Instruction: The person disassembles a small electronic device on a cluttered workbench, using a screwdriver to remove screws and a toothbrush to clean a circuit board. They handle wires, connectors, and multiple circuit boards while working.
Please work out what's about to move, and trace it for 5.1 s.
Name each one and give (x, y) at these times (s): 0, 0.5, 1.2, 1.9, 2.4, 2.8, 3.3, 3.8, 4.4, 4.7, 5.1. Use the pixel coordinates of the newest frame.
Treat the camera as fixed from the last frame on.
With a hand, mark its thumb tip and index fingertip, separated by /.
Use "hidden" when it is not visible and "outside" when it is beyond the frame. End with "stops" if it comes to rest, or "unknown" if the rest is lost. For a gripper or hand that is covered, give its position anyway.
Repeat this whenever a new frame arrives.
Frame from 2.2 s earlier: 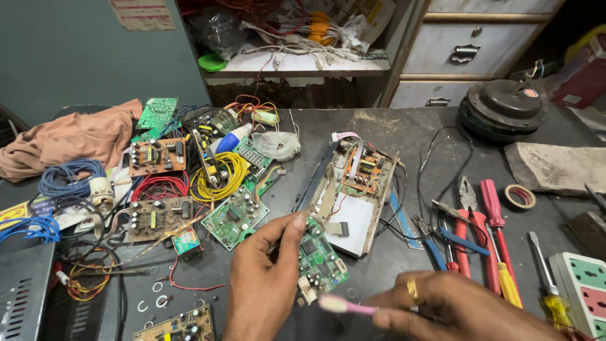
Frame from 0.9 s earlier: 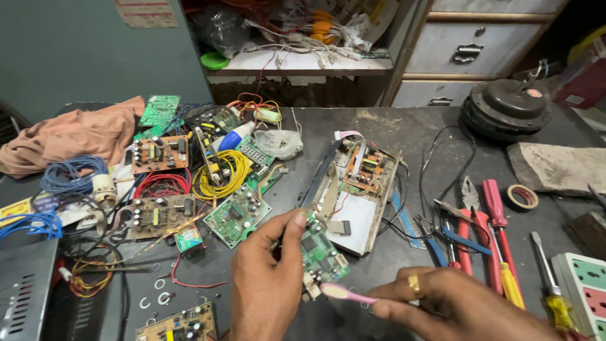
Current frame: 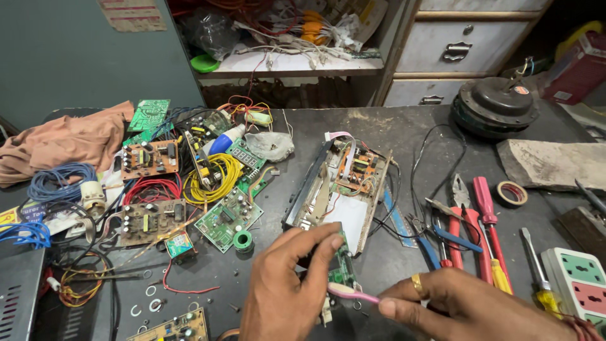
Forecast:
pink toothbrush: (371, 298) (370, 300) (406, 289) (392, 291) (391, 299) (417, 300) (406, 327) (424, 259) (443, 252) (399, 199) (399, 199)
green-handled screwdriver: hidden hidden (415, 323) (415, 323) (415, 323) (415, 323) (412, 283) (409, 247) (459, 202) (471, 193) (415, 237)
left hand: (332, 242)/(333, 225) (330, 243)/(333, 223) (325, 235)/(324, 213) (339, 245)/(340, 227) (337, 242)/(335, 227) (328, 238)/(329, 222) (331, 242)/(332, 219) (333, 237)/(332, 221) (330, 239)/(330, 223) (333, 240)/(333, 224) (336, 242)/(335, 222)
right hand: (390, 310)/(392, 318) (391, 313)/(390, 320) (430, 303)/(426, 309) (420, 313)/(416, 314) (416, 316)/(411, 314) (430, 317)/(422, 320) (420, 340)/(422, 320) (417, 271)/(423, 254) (465, 203)/(473, 191) (476, 197)/(483, 189) (431, 240)/(421, 219)

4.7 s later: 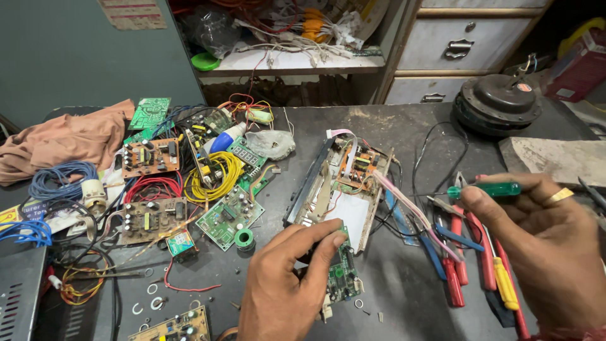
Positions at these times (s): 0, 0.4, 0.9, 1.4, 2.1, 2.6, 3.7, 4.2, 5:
small green circuit board with metal connectors: (342, 272) (342, 274) (344, 278) (350, 277) (349, 277) (348, 277) (351, 283) (342, 269) (341, 264)
green-handled screwdriver: (473, 191) (417, 235) (382, 247) (393, 245) (387, 253) (386, 250) (385, 267) (411, 233) (400, 269)
left hand: (335, 238)/(334, 222) (337, 241)/(336, 220) (338, 242)/(337, 225) (347, 247)/(347, 228) (344, 245)/(346, 227) (343, 244)/(343, 225) (351, 249)/(351, 232) (330, 234)/(328, 214) (282, 213)/(330, 224)
right hand: (479, 195)/(486, 188) (433, 239)/(423, 218) (391, 254)/(387, 237) (405, 237)/(399, 225) (394, 243)/(392, 234) (399, 244)/(392, 235) (395, 252)/(377, 231) (436, 220)/(416, 212) (373, 276)/(365, 282)

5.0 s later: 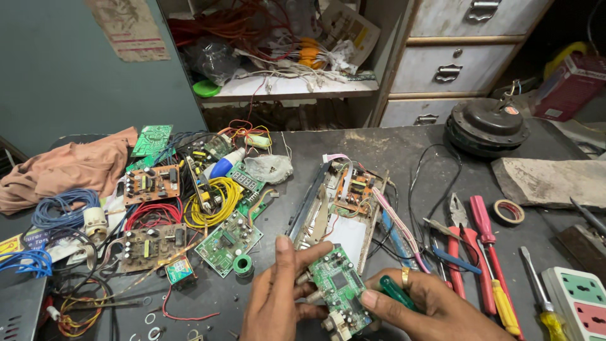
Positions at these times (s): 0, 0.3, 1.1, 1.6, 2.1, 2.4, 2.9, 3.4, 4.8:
small green circuit board with metal connectors: (339, 289) (339, 289) (348, 278) (355, 287) (350, 266) (360, 265) (357, 273) (349, 269) (340, 273)
green-handled screwdriver: (398, 293) (400, 295) (415, 292) (418, 302) (428, 290) (414, 327) outside (400, 338) (405, 297)
left hand: (279, 238)/(327, 248) (279, 234)/(323, 246) (316, 269)/(325, 255) (324, 274)/(333, 263) (323, 266)/(324, 248) (311, 255)/(332, 254) (320, 262)/(331, 270) (321, 265)/(331, 268) (316, 275)/(325, 275)
right hand: (371, 300)/(363, 306) (369, 299)/(367, 307) (377, 297)/(373, 290) (379, 313)/(382, 310) (374, 290)/(379, 264) (368, 297)/(366, 281) (361, 306)/(366, 302) (350, 310)/(362, 291) (378, 295)/(384, 288)

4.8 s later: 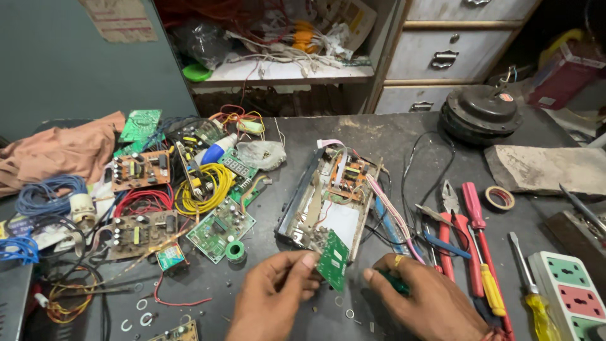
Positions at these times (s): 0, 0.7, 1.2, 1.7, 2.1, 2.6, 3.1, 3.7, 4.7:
small green circuit board with metal connectors: (332, 260) (328, 261) (346, 260) (336, 264) (356, 287) (355, 282) (369, 263) (358, 263) (345, 275)
green-handled screwdriver: (396, 282) (409, 324) stops
red-handled soldering iron: (585, 210) (585, 210) outside (577, 226) (530, 216) (520, 233) (516, 238) (522, 244) (512, 235)
open metal device chassis: (329, 201) (329, 201) (329, 201) (329, 201) (329, 201) (329, 201) (329, 201) (328, 202) (318, 193)
left hand: (309, 262)/(318, 261) (301, 260)/(309, 265) (323, 265)/(332, 265) (312, 271)/(319, 271) (324, 286)/(334, 285) (323, 272)/(326, 273) (359, 288)/(354, 275) (343, 273)/(331, 265) (330, 307)/(330, 279)
right hand: (370, 281)/(376, 273) (602, 224)/outside outside/(596, 227) unknown

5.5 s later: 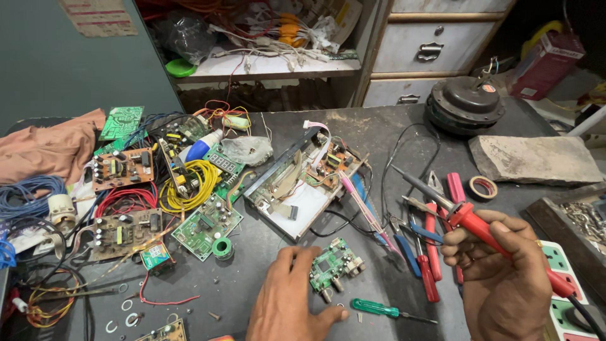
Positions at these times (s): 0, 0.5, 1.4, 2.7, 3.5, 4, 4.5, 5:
small green circuit board with metal connectors: (332, 266) (333, 266) (351, 256) (358, 283) (334, 285) (323, 289) (324, 292) (328, 294)
green-handled screwdriver: (390, 311) (390, 311) (390, 311) (390, 311) (390, 311) (377, 314) (366, 252) (365, 254)
red-handled soldering iron: (469, 220) (468, 219) (467, 209) outside outside (532, 205) stops
left hand: (342, 313)/(316, 242) (341, 309)/(313, 238) (330, 258)/(339, 263) (359, 319)/(340, 255) (330, 321)/(325, 257) (316, 322)/(314, 261) (317, 327)/(313, 266) (320, 329)/(318, 272)
right hand: (506, 228)/(484, 216) (503, 227)/(477, 214) (467, 230)/(465, 205) outside outside/(603, 217) (382, 331)/(382, 307) (371, 265)/(381, 225) (363, 265)/(374, 230)

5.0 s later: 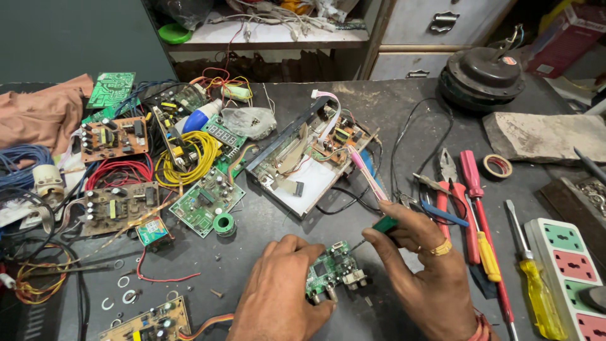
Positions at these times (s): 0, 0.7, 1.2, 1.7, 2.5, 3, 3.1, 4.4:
green-handled screwdriver: (377, 230) (368, 233) (364, 235) (372, 234) (365, 239) stops
right hand: (371, 242)/(386, 206) (363, 242)/(374, 211) (370, 237)/(368, 206) (368, 235)/(374, 207) (370, 238)/(366, 200) (376, 232)/(369, 197) (375, 232)/(368, 198) (373, 241)/(366, 205)

